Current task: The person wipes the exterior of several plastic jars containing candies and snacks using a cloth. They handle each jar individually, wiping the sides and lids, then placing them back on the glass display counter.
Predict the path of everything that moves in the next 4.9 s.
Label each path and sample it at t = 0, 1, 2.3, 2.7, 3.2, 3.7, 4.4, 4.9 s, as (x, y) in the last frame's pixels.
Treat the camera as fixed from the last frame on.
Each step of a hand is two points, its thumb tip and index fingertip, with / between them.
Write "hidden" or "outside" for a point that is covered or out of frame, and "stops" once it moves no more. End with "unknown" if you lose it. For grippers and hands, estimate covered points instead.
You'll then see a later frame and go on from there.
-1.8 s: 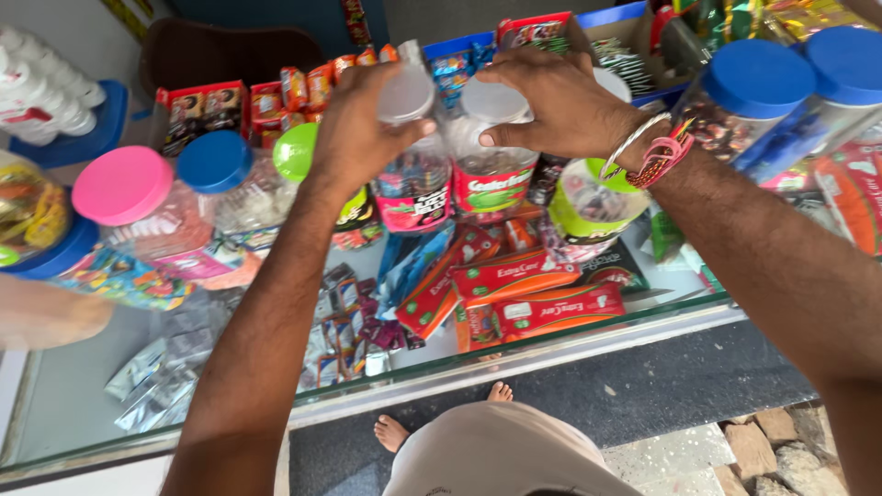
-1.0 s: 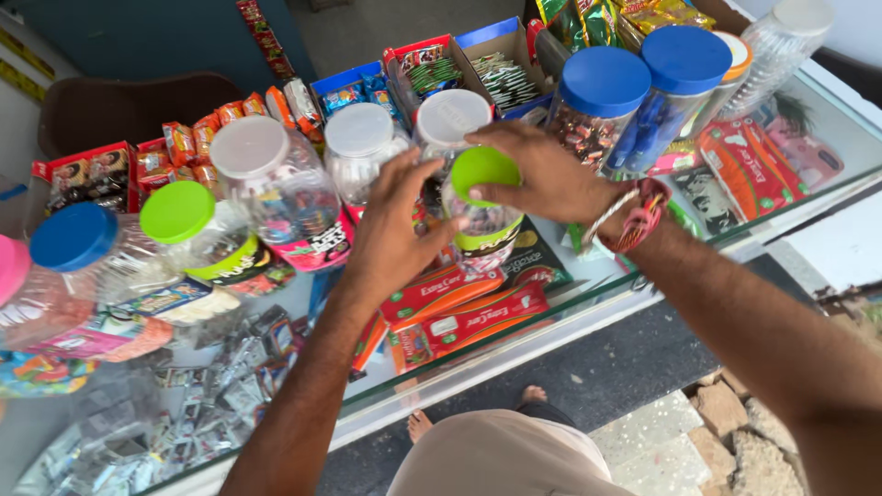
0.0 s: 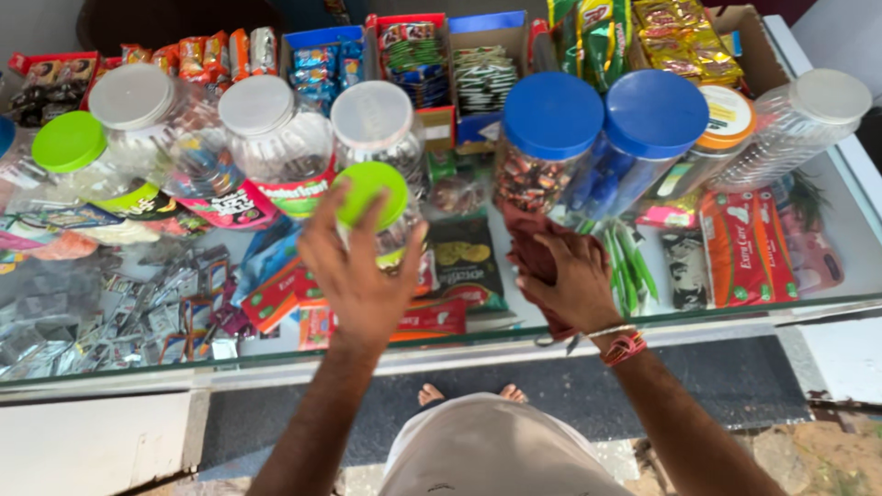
clear candy jar with blue lid: (543, 145) (546, 150) (528, 181) (524, 188) (524, 188) (535, 184) (536, 200) (547, 216)
maroon cloth: (537, 262) (604, 242) (521, 129) (560, 112) (530, 111) (602, 180) (542, 152) (558, 212)
clear jar with green lid: (378, 220) (400, 219) stops
left hand: (421, 229)/(386, 199) (566, 163)/(477, 107) (525, 188)/(489, 143) (543, 205)/(485, 142) (543, 203)/(478, 143) (550, 205)/(515, 101) (527, 256)/(503, 140) (535, 220)/(512, 141)
right hand: (519, 286)/(539, 235) (608, 260)/(610, 223) (493, 190)/(487, 142) (521, 145)/(530, 108) (491, 109)/(496, 101) (603, 194)/(606, 160) (546, 149)/(530, 135) (557, 198)/(542, 186)

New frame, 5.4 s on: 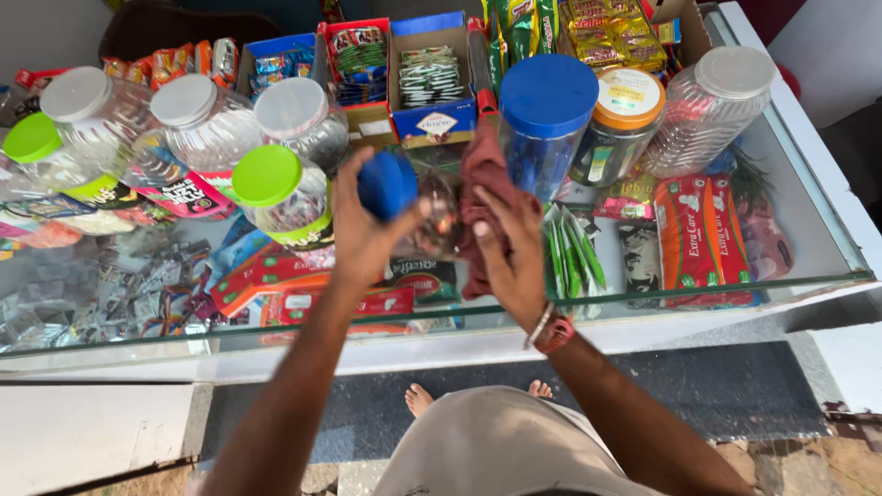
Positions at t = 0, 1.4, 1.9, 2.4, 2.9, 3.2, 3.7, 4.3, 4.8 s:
clear candy jar with blue lid: (413, 204) (463, 187) (465, 206) (460, 207) (454, 180) (440, 161) (462, 158) (466, 173) (467, 182)
maroon cloth: (487, 200) (538, 101) (623, 95) (616, 101) (543, 60) (637, 34) (520, 30) (606, 45) (599, 64)
left hand: (431, 207)/(365, 147) (384, 214)/(434, 188) (379, 222)/(429, 196) (381, 226)/(429, 196) (389, 218)/(444, 183) (375, 206)/(428, 177) (374, 176)/(416, 165) (373, 196)/(407, 180) (380, 205)/(411, 188)
right hand: (480, 228)/(482, 194) (564, 76)/(537, 49) (660, 53)/(636, 51) (640, 63)/(621, 55) (575, 13)/(566, 16) (702, 18)/(691, 19) (641, 9)/(634, 14) (556, 43)/(558, 36) (531, 16)/(535, 39)

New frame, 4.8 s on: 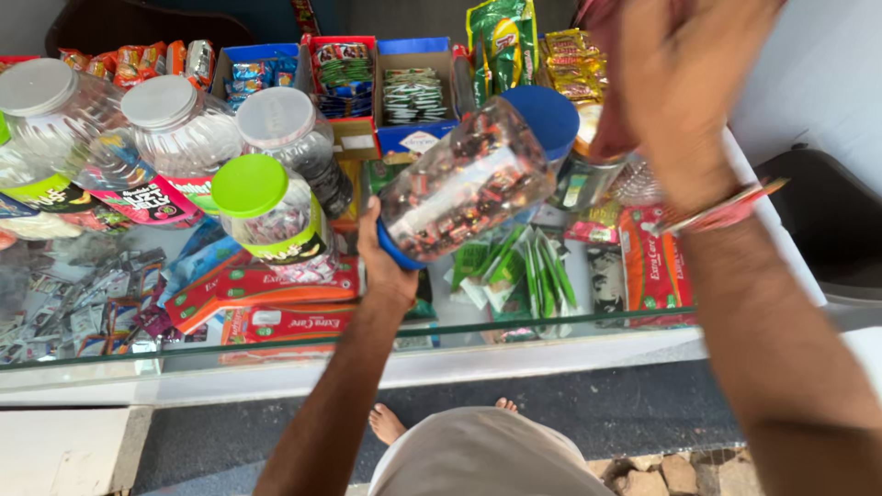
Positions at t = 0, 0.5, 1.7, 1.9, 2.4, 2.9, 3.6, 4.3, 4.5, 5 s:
clear candy jar with blue lid: (462, 185) (450, 187) (439, 196) (443, 206) (443, 204) (432, 207) stops
maroon cloth: (613, 76) (580, 114) (504, 174) (513, 182) (536, 152) (516, 211) (499, 168) (503, 191) (508, 218) (487, 234)
left hand: (374, 201)/(405, 187) (367, 204)/(411, 182) (376, 199)/(409, 187) (383, 195)/(407, 169) (436, 235)/(341, 163) (462, 239)/(377, 166) (462, 235)/(432, 152) (458, 233)/(417, 142) (458, 235)/(401, 143) (459, 232)/(410, 146)
right hand: (555, 25)/(554, 48) (599, 72)/(585, 76) (479, 200)/(482, 155) (487, 201)/(495, 155) (525, 149)/(533, 103) (506, 189)/(484, 152) (485, 173)/(453, 152) (486, 169)/(462, 144) (461, 184)/(451, 151) (446, 170)/(438, 180)

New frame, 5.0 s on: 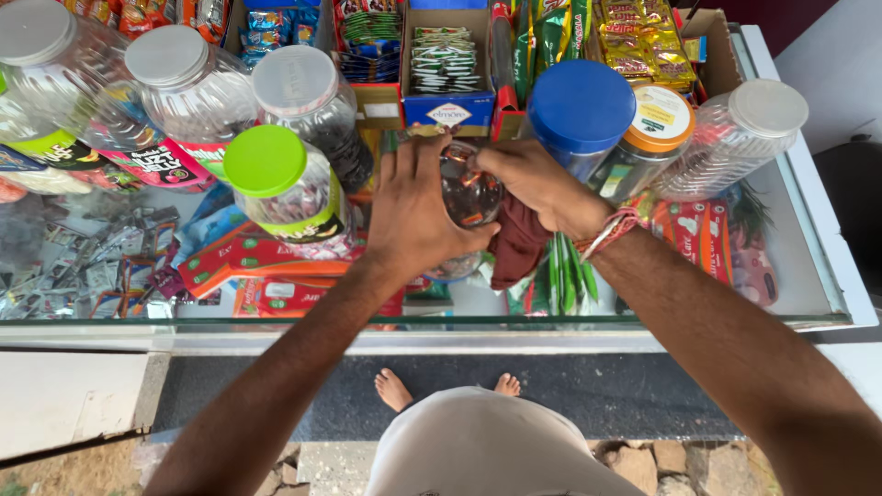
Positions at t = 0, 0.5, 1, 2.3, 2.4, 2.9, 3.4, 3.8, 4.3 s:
clear candy jar with blue lid: (462, 204) (465, 202) (456, 207) (444, 214) (445, 214) (448, 210) (447, 206) (450, 205) (448, 213)
maroon cloth: (518, 234) (531, 218) (547, 226) (502, 191) (504, 194) (532, 169) (527, 178) (535, 192) (535, 209)
left hand: (491, 232)/(448, 135) (495, 228)/(444, 131) (482, 244)/(413, 137) (443, 258)/(414, 197) (443, 261)/(413, 204) (458, 250)/(416, 164) (456, 249)/(417, 169) (460, 247)/(410, 179) (454, 258)/(412, 185)
right hand: (481, 162)/(471, 171) (473, 152)/(466, 160) (495, 179)/(477, 155) (490, 243)/(478, 187) (491, 245)/(479, 192) (438, 147)/(433, 135) (439, 155)/(442, 157) (454, 158)/(457, 158) (461, 165)/(459, 160)

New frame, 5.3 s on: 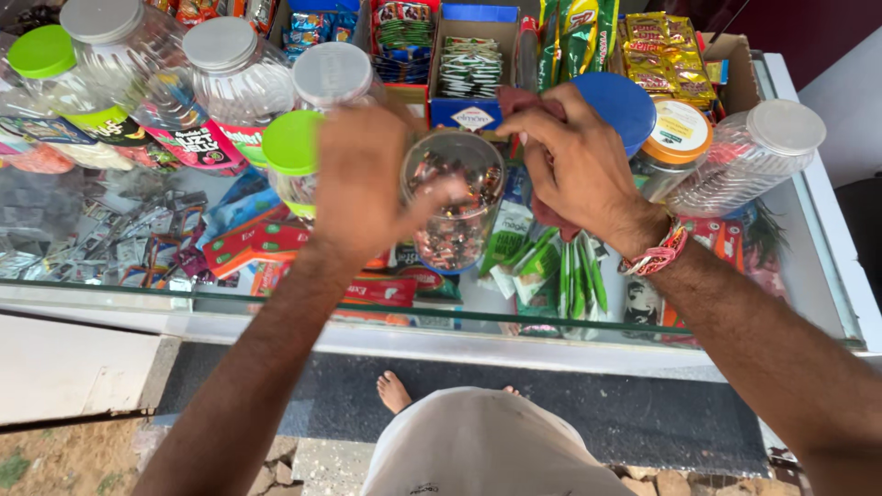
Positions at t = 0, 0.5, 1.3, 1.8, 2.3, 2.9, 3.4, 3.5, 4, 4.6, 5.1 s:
clear candy jar with blue lid: (452, 197) (458, 203) (457, 204) (473, 167) (471, 167) (470, 161) (468, 170) (467, 170) (469, 172) (467, 165) (455, 175)
maroon cloth: (544, 158) (530, 180) (558, 197) (514, 183) (519, 187) (547, 205) (547, 186) (545, 187) (536, 226) (547, 159) (464, 118)
left hand: (466, 192)/(414, 127) (488, 241)/(456, 182) (494, 242)/(482, 190) (462, 210)/(458, 171) (459, 200)/(453, 180) (462, 228)/(455, 160) (468, 215)/(445, 129) (476, 216)/(423, 122) (487, 199)/(432, 118) (487, 211)/(409, 129) (483, 188)/(439, 133)
right hand: (531, 149)/(507, 132) (536, 184)/(506, 176) (525, 179)/(504, 155) (490, 203)/(487, 167) (490, 194)/(486, 172) (503, 173)/(489, 161) (516, 150)/(503, 124) (519, 154)/(512, 124) (514, 182)/(521, 117) (533, 105)/(576, 62) (443, 172)/(413, 146)

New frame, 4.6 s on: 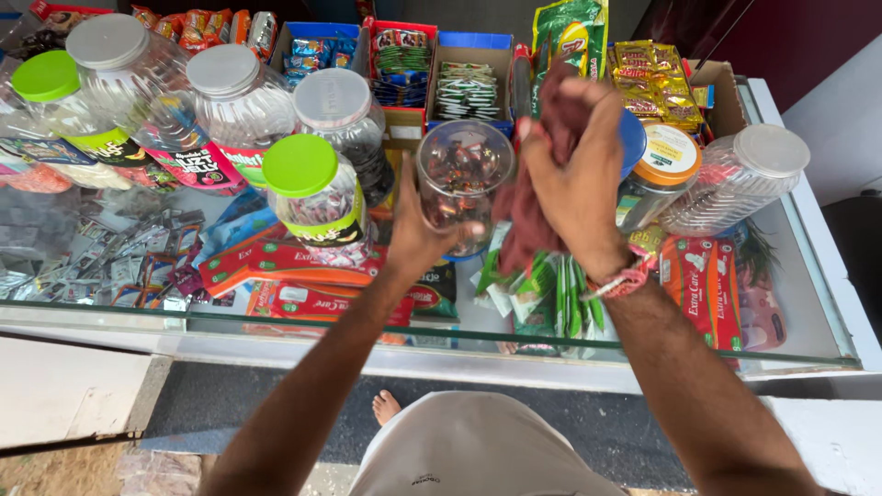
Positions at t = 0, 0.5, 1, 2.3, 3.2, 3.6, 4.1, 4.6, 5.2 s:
clear candy jar with blue lid: (463, 185) (452, 193) (460, 202) (467, 231) (488, 207) (466, 244) (472, 242) (457, 218) (461, 245)
maroon cloth: (540, 179) (459, 140) (511, 176) (529, 221) (542, 308) (515, 257) (525, 259) (517, 221) (526, 225)
left hand: (483, 229)/(407, 150) (479, 206)/(436, 153) (487, 223)/(429, 165) (463, 220)/(435, 175) (431, 129)/(486, 144) (472, 238)/(448, 217) (437, 237)/(444, 244) (400, 230)/(452, 238) (397, 230)/(467, 244)
right hand: (526, 128)/(567, 88) (440, 192)/(411, 167) (525, 156)/(524, 130) (541, 211)/(547, 189) (557, 214)/(517, 213) (510, 238)/(516, 195) (521, 233)/(526, 194) (527, 186)/(508, 158) (534, 214)/(526, 183)

